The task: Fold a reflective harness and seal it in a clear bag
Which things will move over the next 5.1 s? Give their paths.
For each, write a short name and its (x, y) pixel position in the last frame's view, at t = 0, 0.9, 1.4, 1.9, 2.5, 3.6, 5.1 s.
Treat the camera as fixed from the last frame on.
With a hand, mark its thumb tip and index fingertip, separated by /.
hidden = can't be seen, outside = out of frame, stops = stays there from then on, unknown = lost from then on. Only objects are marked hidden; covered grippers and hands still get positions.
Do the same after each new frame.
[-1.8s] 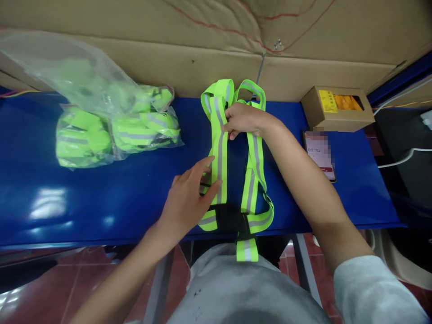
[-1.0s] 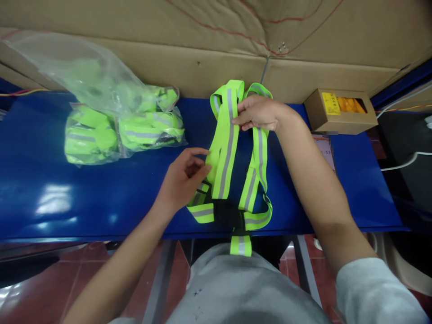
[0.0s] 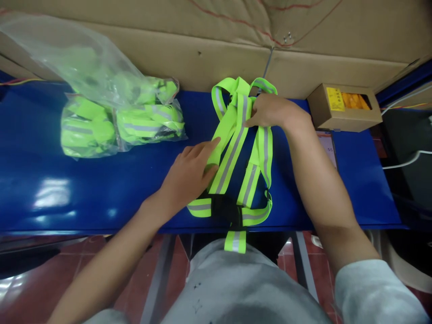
left hand: (214, 164)/(219, 140) (230, 156)/(208, 123) (216, 140)/(210, 128) unknown

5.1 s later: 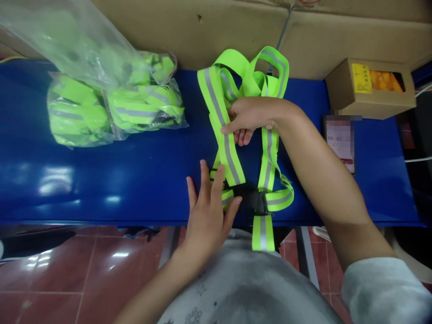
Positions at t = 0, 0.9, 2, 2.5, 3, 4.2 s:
neon green reflective harness: (236, 151) (240, 144) (243, 138) (246, 136) stops
left hand: (238, 197)/(224, 165) (224, 196)/(217, 193) (222, 198)/(237, 188) (235, 192)/(238, 187) (240, 198)/(237, 173) (242, 196)/(242, 178)
right hand: (220, 134)/(230, 135) (227, 110)/(241, 116) (269, 132)/(265, 128) unknown

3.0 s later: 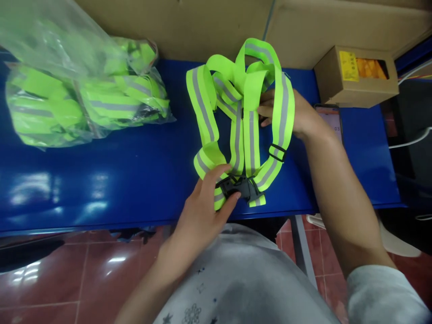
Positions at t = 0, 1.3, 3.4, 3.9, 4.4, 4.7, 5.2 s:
neon green reflective harness: (238, 126) (239, 129) (242, 136) (241, 136) (238, 138) (236, 138) (235, 142)
left hand: (234, 192)/(230, 167) (236, 190)/(235, 172) (225, 204)/(241, 197) (256, 194)/(261, 160) (250, 201)/(263, 170) (251, 189)/(242, 136) (241, 188)/(249, 162)
right hand: (254, 109)/(254, 111) (246, 88)/(248, 104) (275, 98)/(280, 60) (295, 97)/(293, 99) (287, 70)/(287, 52) (272, 60)/(275, 81) (242, 83)/(256, 88)

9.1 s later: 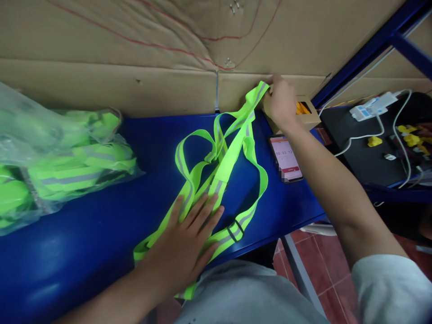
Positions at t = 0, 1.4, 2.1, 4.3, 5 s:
left hand: (220, 242)/(225, 210) (222, 242)/(226, 209) (225, 251)/(230, 215) (189, 113)/(192, 111) (230, 84)/(231, 98)
right hand: (261, 90)/(254, 86) (243, 114)/(232, 100) (255, 111)/(247, 112) (250, 92)/(254, 91) (230, 85)/(226, 67)

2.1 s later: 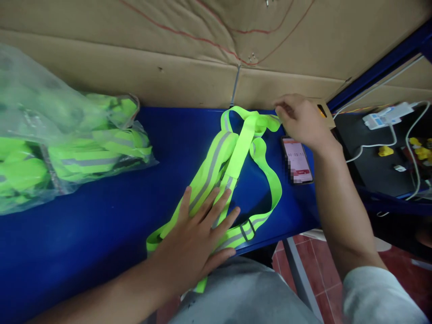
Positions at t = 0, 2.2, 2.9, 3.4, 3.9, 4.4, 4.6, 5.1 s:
neon green reflective harness: (224, 180) (228, 178) (234, 178) (220, 170) (218, 164) (218, 166) (220, 169) (224, 170)
left hand: (235, 246)/(241, 211) (204, 106)/(207, 104) (256, 79)/(255, 94) (219, 53)/(220, 54) (187, 49)/(174, 39) (200, 88)/(187, 61) (194, 103)/(191, 87) (215, 89)/(226, 84)
right hand: (274, 110)/(264, 110) (268, 90)/(272, 90) (254, 80)/(253, 61) (238, 132)/(238, 115) (255, 137)/(249, 128) (248, 136)/(261, 141) (249, 135)/(264, 143) (231, 155)/(233, 156)

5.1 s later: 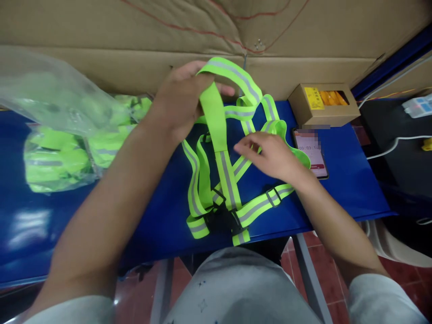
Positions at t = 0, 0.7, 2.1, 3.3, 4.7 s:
neon green reflective harness: (228, 162) (230, 168) (244, 165) (248, 168) (245, 161)
left hand: (217, 81)/(228, 75) (227, 105)/(239, 100) (200, 115)/(194, 97) (229, 232)/(232, 208) (274, 203)/(265, 187)
right hand: (235, 147)/(239, 149) (263, 111)/(254, 112) (310, 109)/(301, 116) unknown

